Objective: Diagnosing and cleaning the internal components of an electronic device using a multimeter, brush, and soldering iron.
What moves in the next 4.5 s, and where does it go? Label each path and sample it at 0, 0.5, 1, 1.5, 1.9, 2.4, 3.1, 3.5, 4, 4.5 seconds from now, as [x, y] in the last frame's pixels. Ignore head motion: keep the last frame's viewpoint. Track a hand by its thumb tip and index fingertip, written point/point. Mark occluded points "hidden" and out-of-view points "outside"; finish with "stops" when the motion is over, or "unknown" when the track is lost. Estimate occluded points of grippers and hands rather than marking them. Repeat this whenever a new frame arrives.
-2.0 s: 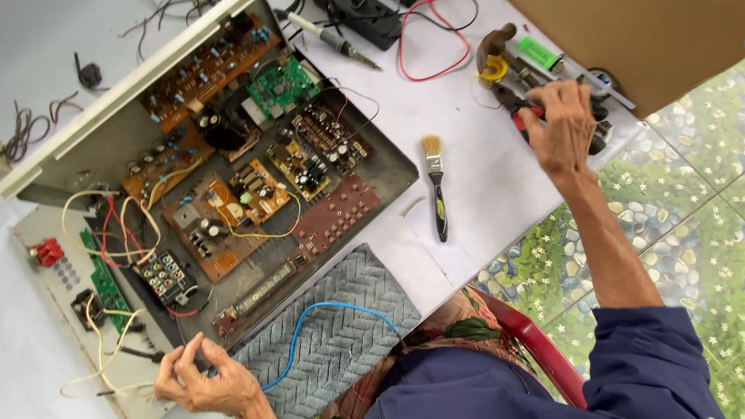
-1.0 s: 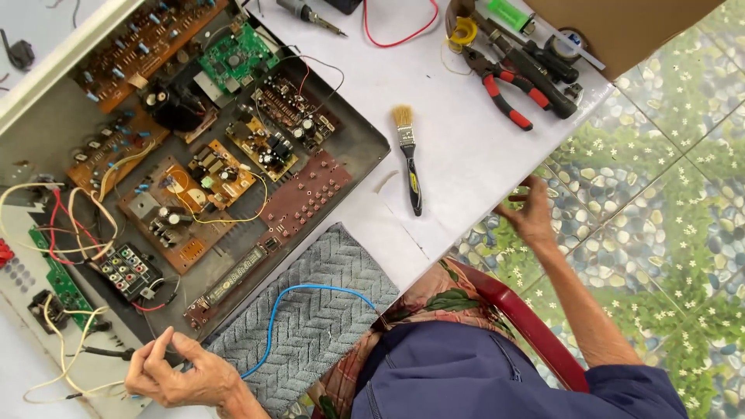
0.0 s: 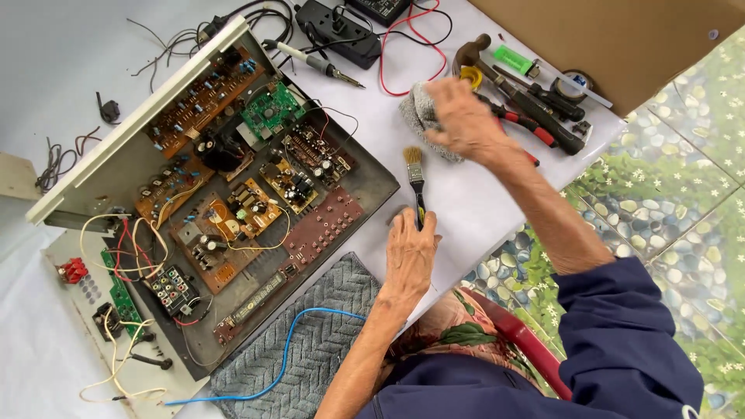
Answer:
grey cleaning cloth: [426, 116] [471, 133] [496, 238] [455, 273] [436, 147] [474, 195] [426, 199] [527, 233] [606, 184] [559, 222]
black-handled paintbrush: [417, 186] [424, 196] [378, 232] [370, 238] [416, 241] [415, 235] [388, 247] [398, 249] [413, 238] [416, 228]
left hand: [431, 232]/[427, 216] [419, 241]/[428, 224] [384, 293]/[385, 274] [377, 293]/[380, 275] [417, 283]/[426, 267] [408, 279]/[417, 271] [388, 289]/[400, 282] [395, 290]/[409, 282] [406, 276]/[420, 265] [416, 273]/[424, 246]
right hand: [426, 136]/[424, 91] [468, 142]/[458, 114] [506, 230]/[471, 228] [477, 272]/[450, 277] [451, 156]/[436, 129] [480, 207]/[464, 179] [442, 207]/[417, 194] [538, 243]/[520, 229] [606, 178]/[627, 167] [568, 241]/[577, 212]

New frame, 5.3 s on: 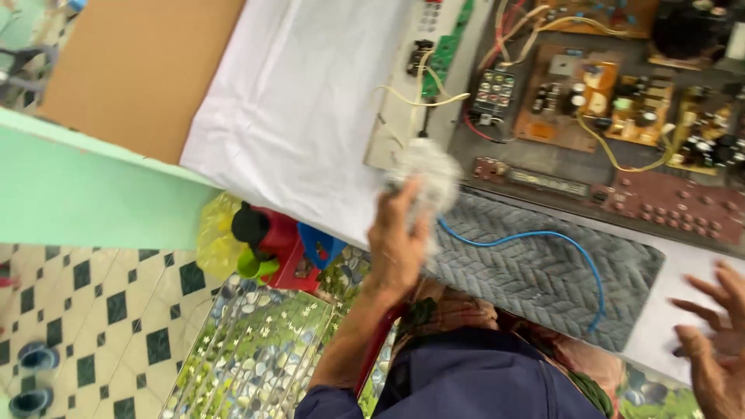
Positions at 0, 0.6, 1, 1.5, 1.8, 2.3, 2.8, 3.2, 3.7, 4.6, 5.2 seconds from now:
grey cleaning cloth: [425, 184] [293, 136] [328, 131] [341, 129] [340, 129] [474, 243] [701, 357] outside outside hidden hidden
left hand: [430, 213]/[420, 184] [301, 152]/[298, 128] [358, 153]/[347, 132] [378, 166]/[360, 147] [370, 169]/[357, 143] [451, 268]/[420, 216] [679, 381]/[721, 349] [695, 389]/[732, 376] [527, 286]/[535, 281] [493, 282]/[501, 272] [444, 234]/[440, 222]
right hand: [684, 324]/[711, 279] [687, 286]/[695, 268] [679, 279]/[680, 265] [671, 278]/[670, 263] [668, 279]/[668, 264] [624, 318]/[621, 255] [675, 382]/[671, 355] outside outside outside outside

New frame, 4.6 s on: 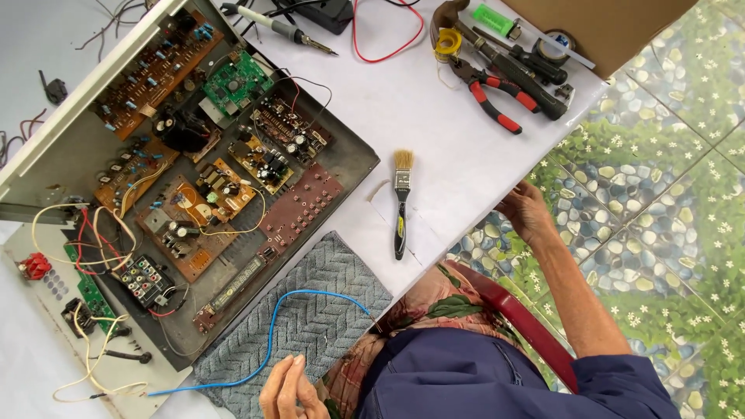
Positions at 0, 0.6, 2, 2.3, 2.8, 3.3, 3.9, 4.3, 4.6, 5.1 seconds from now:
blue wire: [272, 324] [272, 324] [272, 324] [275, 343] [273, 344] [296, 359] [315, 344] [314, 333] [303, 264] [149, 18]
left hand: [303, 371]/[298, 359] [219, 415]/[216, 403] [206, 415]/[204, 406] [254, 375]/[244, 364] [248, 405]/[244, 408] [267, 402]/[264, 401] [263, 397]/[260, 390] [277, 366]/[263, 361] [337, 357]/[335, 337] [417, 289]/[401, 274]
right hand: [499, 192]/[499, 179] [467, 186]/[460, 183] [389, 269]/[385, 262] [357, 303]/[355, 299] [360, 288]/[356, 285] [368, 255]/[351, 241] [369, 306]/[344, 291] [372, 314]/[358, 311] [387, 262]/[372, 256] [274, 48]/[282, 43]

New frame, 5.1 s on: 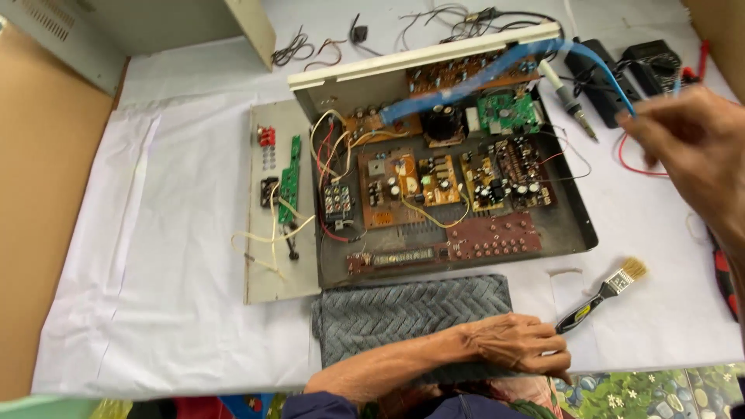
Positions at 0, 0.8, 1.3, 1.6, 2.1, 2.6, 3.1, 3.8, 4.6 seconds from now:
blue wire: [547, 47] [456, 7] [464, 41] stops
left hand: [574, 384]/[560, 358] [568, 341]/[562, 345] [571, 349]/[561, 345] [562, 339]/[559, 345] [559, 335]/[557, 345] [561, 336]/[556, 344] [561, 337]/[562, 341] [574, 345]/[549, 340] [573, 339]/[556, 335]
right hand: [622, 121]/[633, 121] [523, 14]/[526, 14] [548, 64]/[546, 65] [543, 113]/[542, 111] [524, 142]/[524, 128] [527, 139]/[524, 129] [539, 133]/[538, 117] [639, 161]/[633, 155] [645, 225]/[639, 219]

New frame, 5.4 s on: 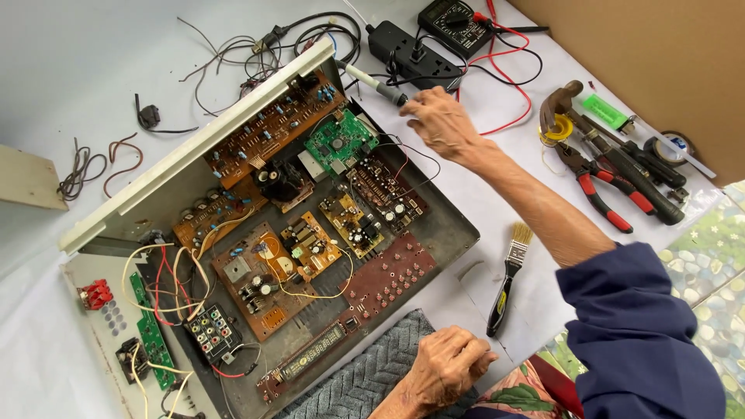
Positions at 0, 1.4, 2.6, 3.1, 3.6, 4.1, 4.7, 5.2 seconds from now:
white and grey soldering iron: [391, 93] [474, 166] [620, 24] outside [488, 22] [472, 59] stops
right hand: [411, 120]/[404, 112] [482, 175]/[465, 175] [615, 37]/[609, 19] outside [494, 18]/[486, 13] [471, 66]/[480, 56] [483, 60]/[474, 50] [482, 65]/[472, 50]

